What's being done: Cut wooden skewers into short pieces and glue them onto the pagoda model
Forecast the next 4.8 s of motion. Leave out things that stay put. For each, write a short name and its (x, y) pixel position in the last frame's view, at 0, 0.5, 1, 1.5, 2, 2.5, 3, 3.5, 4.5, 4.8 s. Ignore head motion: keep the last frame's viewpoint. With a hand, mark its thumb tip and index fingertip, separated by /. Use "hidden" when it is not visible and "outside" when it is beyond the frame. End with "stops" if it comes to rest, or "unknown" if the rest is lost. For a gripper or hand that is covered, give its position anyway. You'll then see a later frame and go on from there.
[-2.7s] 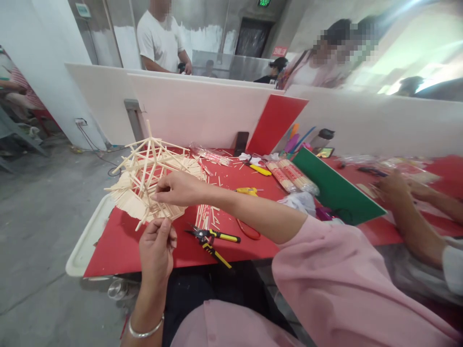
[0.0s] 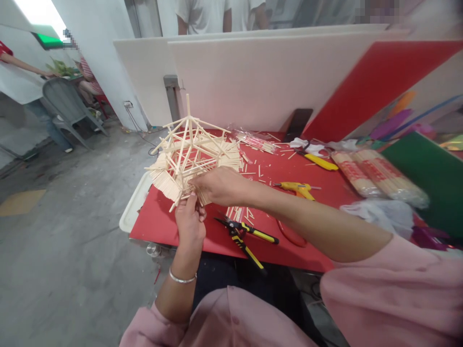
black and yellow wire stripper pliers: (242, 234) (242, 234) (242, 234) (242, 234) (242, 234) (242, 234) (242, 234) (242, 234) (291, 241) (283, 240)
short wooden skewer piece: (195, 196) (196, 196) (195, 195) (195, 196) (195, 194) (195, 195) (197, 202) (213, 221) (251, 220) (255, 222)
left hand: (198, 191)/(194, 196) (198, 191)/(196, 196) (197, 192)/(196, 201) (196, 192)/(195, 203) (194, 189)/(196, 200) (194, 191)/(196, 204) (195, 198)/(195, 212) (214, 218)/(214, 218) (254, 214)/(250, 219) (260, 219)/(257, 226)
right hand: (203, 193)/(199, 194) (203, 194)/(198, 195) (202, 192)/(198, 193) (201, 193)/(200, 196) (203, 193)/(201, 196) (202, 191)/(199, 197) (206, 199)/(191, 200) (239, 227)/(220, 201) (295, 276)/(267, 233) (293, 269)/(267, 228)

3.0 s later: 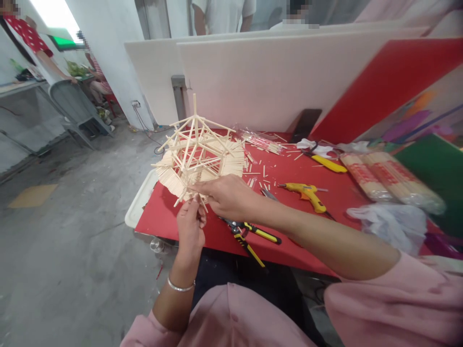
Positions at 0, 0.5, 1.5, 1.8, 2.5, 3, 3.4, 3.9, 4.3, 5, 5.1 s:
black and yellow wire stripper pliers: (244, 233) (244, 233) (281, 241) (272, 240) (273, 240) (271, 238) (274, 243) (270, 227) (254, 218) (258, 215) (258, 215)
scissors with red and yellow handles: (273, 199) (273, 199) (273, 199) (273, 199) (273, 199) (273, 199) (273, 199) (273, 199) (273, 199) (343, 221) (366, 231)
short wooden skewer piece: (200, 200) (216, 218) (254, 219) (257, 221) (258, 221) (254, 217) (250, 215) (241, 218) (244, 215) (266, 212) (269, 215)
left hand: (198, 196)/(199, 209) (217, 215)/(216, 215) (256, 213)/(252, 218) (262, 218)/(259, 225) (261, 219)/(255, 235) (262, 216)/(254, 230) (255, 215)/(246, 227) (243, 209)/(242, 214) (252, 210)/(247, 213) (274, 212)/(269, 214) (274, 213)/(272, 214)
right hand: (209, 197)/(195, 197) (240, 225)/(223, 200) (296, 275)/(269, 233) (294, 269)/(270, 227) (290, 271)/(266, 231) (289, 270)/(264, 232) (292, 277)/(265, 240) (275, 228)/(262, 239) (269, 224)/(269, 212) (301, 231)/(302, 209) (302, 242)/(301, 213)

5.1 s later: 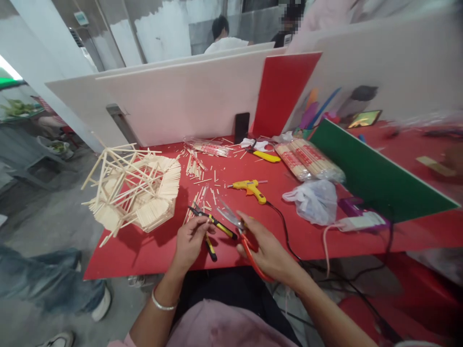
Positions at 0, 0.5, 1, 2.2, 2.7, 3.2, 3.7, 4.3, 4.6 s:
scissors with red and yellow handles: (242, 231) (232, 243) (233, 245) (227, 250) (227, 248) (246, 219) stops
short wooden skewer piece: (205, 225) hidden hidden hidden (198, 235) (185, 238) (164, 241) (137, 230) (140, 225)
left hand: (207, 222)/(210, 223) (207, 226)/(215, 228) (206, 229)/(215, 232) (204, 235)/(208, 242) (201, 233)/(203, 235) (184, 233)/(186, 231) (163, 237)/(167, 238) (137, 227)/(139, 234) (138, 221)/(139, 229)
right hand: (238, 242)/(237, 214) (225, 254)/(224, 227) (225, 256)/(221, 231) (222, 259)/(214, 240) (219, 255)/(218, 243) (245, 227)/(244, 221) (176, 259)/(157, 257) (147, 237)/(135, 236) (147, 230)/(139, 230)

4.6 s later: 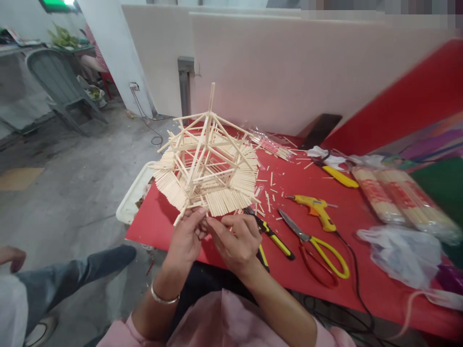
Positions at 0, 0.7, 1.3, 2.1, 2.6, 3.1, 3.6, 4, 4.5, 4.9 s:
black and yellow wire stripper pliers: (263, 229) (263, 229) (263, 229) (263, 229) (264, 226) (296, 266) (281, 265) (281, 268) (280, 269) (282, 273)
short wooden skewer piece: (207, 212) (208, 210) (208, 210) (210, 240) (254, 241) (266, 240) (267, 243) (266, 246) (268, 247) (271, 252)
left hand: (207, 208)/(201, 214) (210, 207)/(202, 209) (210, 205)/(203, 209) (214, 238)/(210, 239) (259, 244)/(251, 238) (269, 243)/(262, 237) (273, 247)/(272, 249) (270, 249)/(272, 255) (271, 249)/(272, 257) (274, 251)/(278, 263)
right hand: (214, 221)/(210, 220) (213, 222)/(211, 220) (212, 220)/(217, 216) (225, 261)/(222, 254) (268, 247)/(275, 231) (303, 308)/(277, 264) (303, 307)/(287, 252) (302, 311)/(284, 253) (298, 313)/(282, 255) (300, 312)/(284, 260)

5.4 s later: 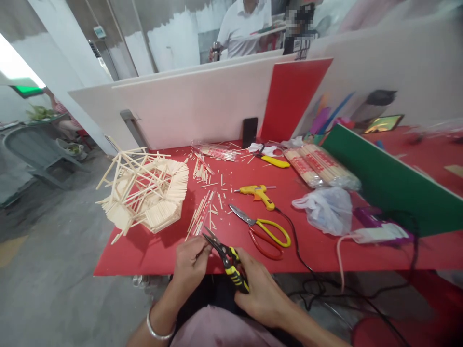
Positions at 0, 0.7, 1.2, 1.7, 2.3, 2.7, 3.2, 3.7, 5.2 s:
black and yellow wire stripper pliers: (230, 260) (229, 263) (227, 262) (226, 260) (225, 261) (224, 258) (226, 245) (219, 255) (221, 241)
short wooden skewer piece: (208, 245) (205, 246) (205, 242) (203, 242) (203, 242) (203, 241) (198, 234) stops
left hand: (209, 243)/(213, 258) (209, 244)/(208, 257) (209, 243)/(209, 252) (207, 245)/(208, 252) (206, 243)/(206, 253) (206, 239)/(205, 251) (200, 232)/(201, 237) (202, 238)/(202, 247) (199, 233)/(202, 238)
right hand: (245, 292)/(228, 260) (243, 289)/(226, 256) (244, 291)/(229, 265) (242, 289)/(226, 260) (242, 289)/(228, 265) (241, 286)/(225, 251) (238, 268)/(227, 237) (235, 283)/(223, 257) (232, 260)/(229, 235)

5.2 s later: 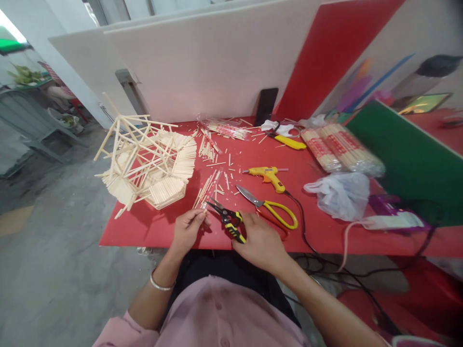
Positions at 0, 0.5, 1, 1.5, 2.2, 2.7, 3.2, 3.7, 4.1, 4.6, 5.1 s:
black and yellow wire stripper pliers: (229, 221) (219, 212) stops
scissors with red and yellow handles: (263, 205) (262, 207) (265, 208) (231, 236) (230, 239) (230, 238) (231, 240) (239, 237) (237, 238) (263, 214) (250, 218)
short wooden skewer piece: (205, 213) (206, 213) (206, 215) (203, 217) hidden hidden hidden (210, 219) (208, 219) (205, 220) (159, 215)
left hand: (206, 212)/(207, 217) (209, 213)/(209, 214) (208, 214)/(208, 216) (206, 218)/(209, 218) (207, 219)/(210, 223) (207, 220)/(212, 225) (208, 222)/(214, 225) (211, 219)/(213, 228) (212, 220)/(214, 227) (208, 217)/(208, 220) (164, 222)/(168, 221)
right hand: (236, 237)/(235, 214) (267, 221)/(265, 204) (266, 219)/(265, 198) (224, 247)/(223, 218) (220, 250)/(221, 226) (222, 251)/(221, 228) (221, 250)/(221, 229) (227, 246)/(225, 232) (225, 250)/(225, 233) (257, 221)/(259, 208) unknown

